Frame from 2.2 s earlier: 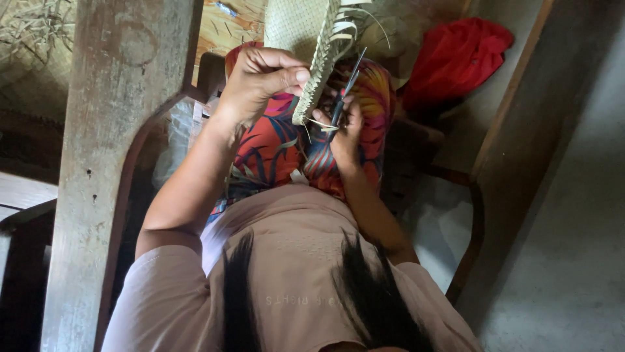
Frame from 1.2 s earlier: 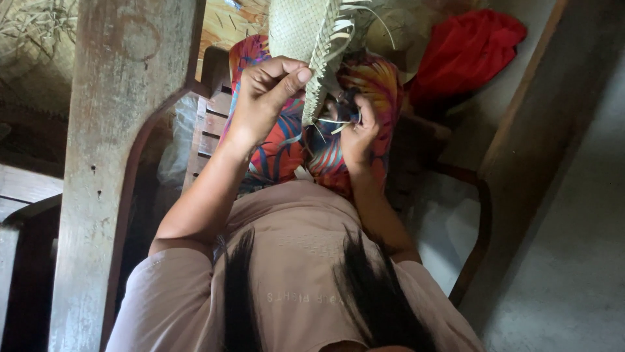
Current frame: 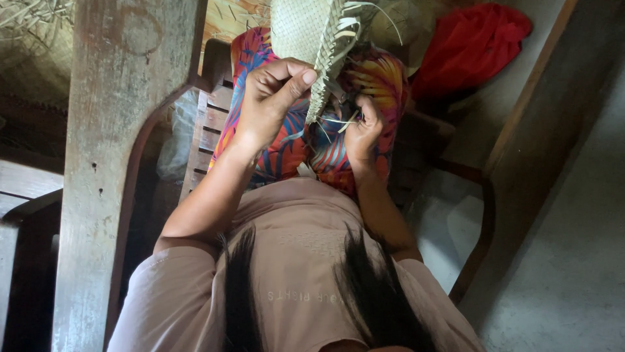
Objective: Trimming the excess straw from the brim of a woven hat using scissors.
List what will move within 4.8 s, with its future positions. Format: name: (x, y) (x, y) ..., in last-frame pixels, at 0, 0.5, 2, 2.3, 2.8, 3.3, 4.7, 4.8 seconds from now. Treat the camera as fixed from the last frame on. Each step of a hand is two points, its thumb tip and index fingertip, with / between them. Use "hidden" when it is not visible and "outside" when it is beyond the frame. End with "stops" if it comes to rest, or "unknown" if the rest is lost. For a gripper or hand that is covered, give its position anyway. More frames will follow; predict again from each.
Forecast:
left hand: (312, 74)/(314, 85) (310, 75)/(312, 86) (313, 84)/(322, 81) (311, 84)/(320, 79) (304, 80)/(312, 81) (302, 79)/(312, 80) (299, 83)/(309, 84) (296, 81)/(307, 81)

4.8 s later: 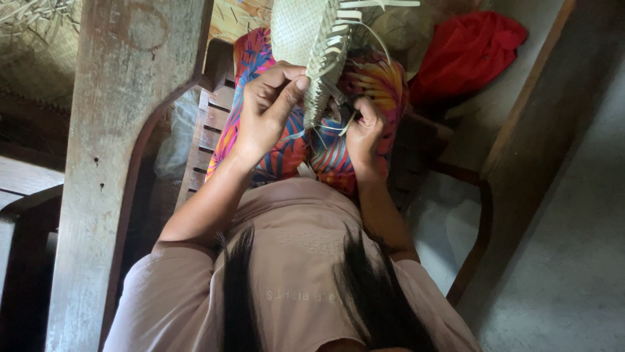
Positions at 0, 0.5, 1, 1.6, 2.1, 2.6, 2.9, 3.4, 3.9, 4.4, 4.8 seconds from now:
woven straw hat with fringed brim: (313, 43) (278, 31) (261, 30) (279, 32) (300, 32) (323, 33) (331, 32) (331, 28) (328, 31) (326, 29) (321, 32)
black-handled scissors: (343, 105) (372, 96) (316, 98) (329, 104) (343, 120) (354, 119) (359, 118) (359, 113) (356, 108) (353, 111) (349, 112)
left hand: (303, 80)/(313, 81) (229, 64)/(244, 53) (228, 76)/(220, 64) (276, 102)/(250, 64) (297, 94)/(295, 83) (330, 92)/(331, 81) (339, 96)/(340, 85) (342, 94)/(341, 83) (329, 87)/(330, 71) (330, 90)/(332, 77) (326, 94)/(328, 81)
right hand: (336, 104)/(353, 113) (341, 100)/(354, 91) (296, 99)/(310, 95) (311, 104)/(326, 97) (322, 131)/(341, 125) (333, 123)/(347, 120) (341, 123)/(354, 123) (338, 112)/(351, 115) (334, 114)/(348, 114) (335, 114)/(347, 116) (333, 113)/(345, 118)

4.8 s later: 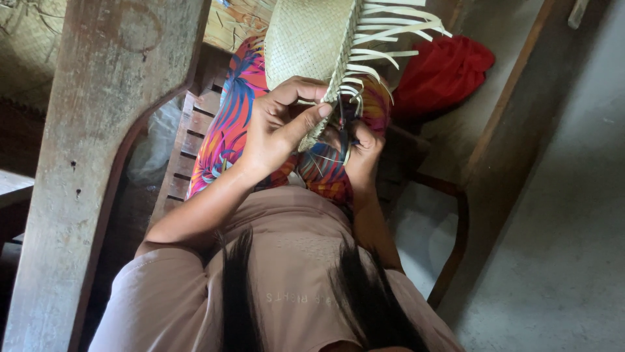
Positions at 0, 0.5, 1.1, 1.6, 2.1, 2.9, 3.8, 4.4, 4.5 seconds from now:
left hand: (327, 108)/(329, 96) (323, 103)/(326, 91) (327, 106)/(330, 96) (329, 108)/(330, 100) (325, 103)/(327, 73) (332, 118)/(335, 92) (325, 111)/(332, 85) (326, 115)/(331, 91) (327, 114)/(331, 93)
right hand: (326, 126)/(338, 131) (313, 131)/(331, 131) (314, 126)/(334, 125) (319, 125)/(334, 128) (309, 128)/(328, 126) (314, 128)/(329, 128) (316, 129)/(330, 124) (321, 127)/(334, 129) (316, 119)/(333, 123)

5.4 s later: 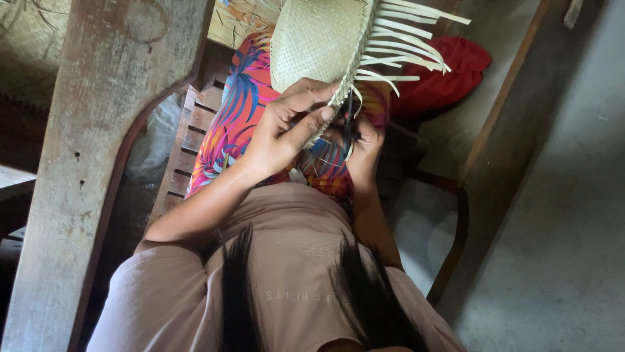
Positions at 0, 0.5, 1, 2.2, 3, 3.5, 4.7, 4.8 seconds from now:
woven straw hat with fringed brim: (335, 51) (336, 52) (320, 48) (327, 53) (321, 51) (318, 50) stops
left hand: (331, 113)/(341, 90) (334, 122)/(345, 99) (311, 86)/(322, 77) (330, 109)/(336, 90) (322, 102)/(324, 82) (315, 97)/(319, 76) (312, 96)/(314, 77) (315, 99)/(318, 80)
right hand: (323, 124)/(338, 122) (324, 121)/(338, 124) (317, 135)/(335, 132) (342, 117)/(353, 126) (336, 126)/(348, 127) (338, 126)/(347, 125) (331, 130)/(345, 135) (332, 127)/(340, 128)

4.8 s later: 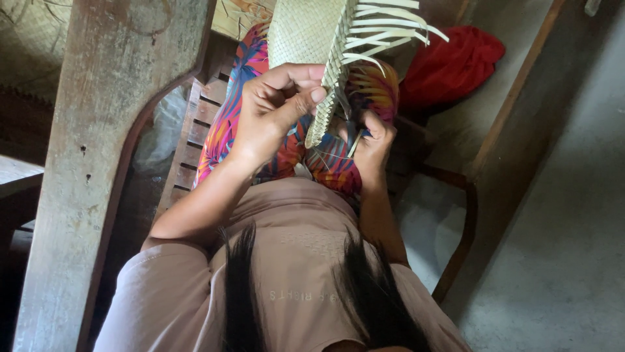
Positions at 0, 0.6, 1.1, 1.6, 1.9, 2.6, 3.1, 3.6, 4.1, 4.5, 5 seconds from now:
woven straw hat with fringed brim: (321, 42) (320, 47) (285, 64) (302, 62) (311, 63) (302, 45) (300, 41) stops
black-handled scissors: (349, 114) (349, 117) (345, 109) (341, 98) (348, 96) (341, 111) (337, 108) (340, 111) (341, 108) stops
left hand: (322, 93)/(326, 73) (317, 93)/(320, 73) (259, 56)/(265, 43) (282, 103)/(295, 76) (301, 98)/(315, 90) (293, 73)/(295, 78) (294, 71)/(298, 76) (297, 77)/(302, 77) (302, 84)/(307, 82) stops
right hand: (338, 122)/(348, 122) (333, 119)/(357, 138) (307, 133)/(334, 104) (312, 113)/(331, 104) (317, 115)/(335, 102) (319, 122)/(340, 107) (326, 119)/(344, 122) (332, 118)/(351, 121) (332, 110)/(349, 121) (333, 110)/(345, 116) (334, 107)/(350, 119)

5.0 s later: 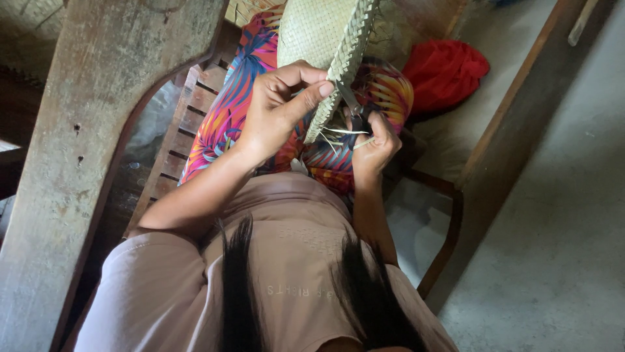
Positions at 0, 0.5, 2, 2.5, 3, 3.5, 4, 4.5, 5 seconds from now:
woven straw hat with fringed brim: (329, 44) (327, 46) outside (397, 10) outside outside outside outside outside
black-handled scissors: (355, 110) (366, 108) (390, 69) (360, 70) (429, 80) (395, 61) (340, 64) (359, 61) (375, 42)
left hand: (328, 87)/(330, 85) (324, 79)/(327, 80) (297, 100)/(299, 88) (346, 24)/(345, 24) outside outside outside outside outside
right hand: (347, 110)/(362, 124) (337, 115)/(351, 118) (349, 91)/(352, 75) (336, 92)/(353, 77) (399, 90)/(395, 91) (364, 87)/(373, 78) (332, 76)/(340, 70) (363, 84)/(371, 76) (407, 121)/(408, 94)

